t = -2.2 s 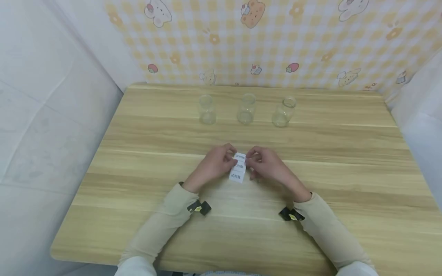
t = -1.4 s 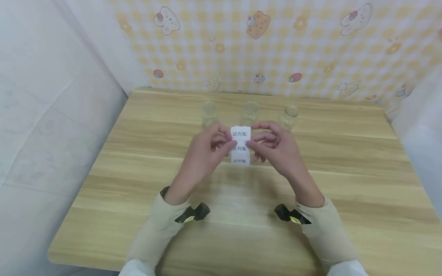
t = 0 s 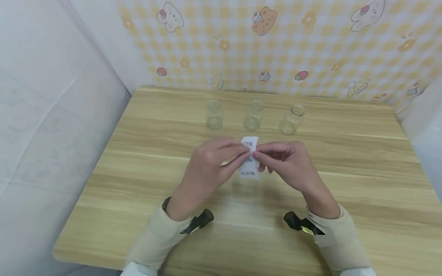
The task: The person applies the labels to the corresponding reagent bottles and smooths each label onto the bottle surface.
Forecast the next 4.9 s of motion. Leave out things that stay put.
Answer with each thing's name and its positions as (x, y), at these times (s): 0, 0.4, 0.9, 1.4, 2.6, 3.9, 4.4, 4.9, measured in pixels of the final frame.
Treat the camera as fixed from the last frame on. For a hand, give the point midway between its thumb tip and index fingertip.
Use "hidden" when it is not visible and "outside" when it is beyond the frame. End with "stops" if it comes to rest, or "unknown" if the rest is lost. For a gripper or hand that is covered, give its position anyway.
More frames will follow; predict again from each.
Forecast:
white label backing strip: (249, 159) (251, 161) (249, 162) (245, 162) (240, 162) (240, 175) stops
white printed label: (249, 144) (252, 148) (252, 150) (245, 149) (224, 133) (248, 150) (249, 145) (248, 143)
white printed label: (249, 159) (250, 161) (250, 162) (245, 162) (240, 163) (240, 171) stops
left hand: (247, 154) (249, 156) (247, 156) (240, 147) (215, 131) (240, 149) (250, 153) (234, 139)
right hand: (252, 155) (253, 159) (251, 159) (250, 158) (245, 160) (250, 149) (253, 149) (256, 146)

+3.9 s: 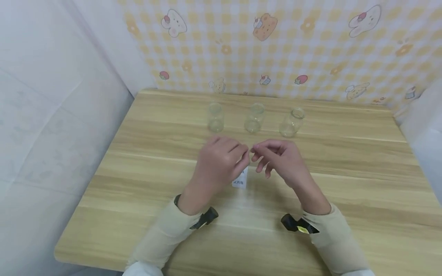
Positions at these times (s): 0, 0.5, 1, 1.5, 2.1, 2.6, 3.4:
white printed label: (249, 151) (250, 146) (250, 144) (249, 145) (250, 146) (250, 145) (224, 134)
left hand: (242, 150) (251, 154) (236, 140) (239, 144) (240, 146) (240, 147) (216, 136)
right hand: (251, 150) (254, 151) (256, 147) (256, 148) (258, 146) (257, 147) (228, 137)

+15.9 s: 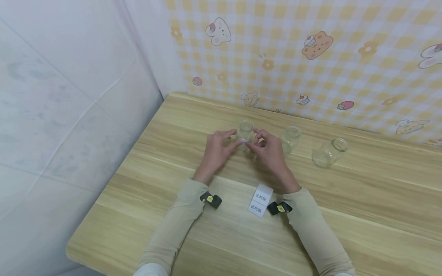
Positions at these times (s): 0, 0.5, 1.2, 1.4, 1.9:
left hand: (238, 136) (237, 135) (236, 134) (234, 134) (230, 144)
right hand: (249, 144) (250, 143) (251, 142) (252, 142) (263, 148)

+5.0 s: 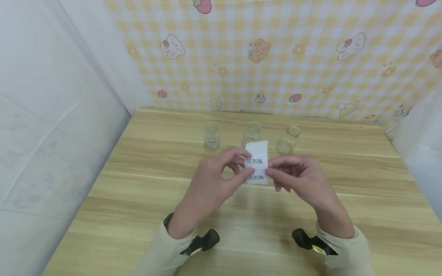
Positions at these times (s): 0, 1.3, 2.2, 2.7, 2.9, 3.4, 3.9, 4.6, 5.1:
white label backing strip: (256, 163) (257, 165) (258, 170) (258, 170) (258, 171) (254, 175) (248, 173) (244, 173) (232, 192)
white printed label: (256, 161) (256, 163) (257, 166) (256, 164) (256, 164) (251, 166) (247, 162) (232, 150) (231, 150)
left hand: (250, 167) (253, 172) (256, 176) (254, 173) (253, 172) (246, 167) (240, 161) (222, 150) (221, 150)
right hand: (266, 173) (263, 174) (260, 176) (258, 175) (258, 176) (257, 175) (254, 176) (249, 176) (237, 193)

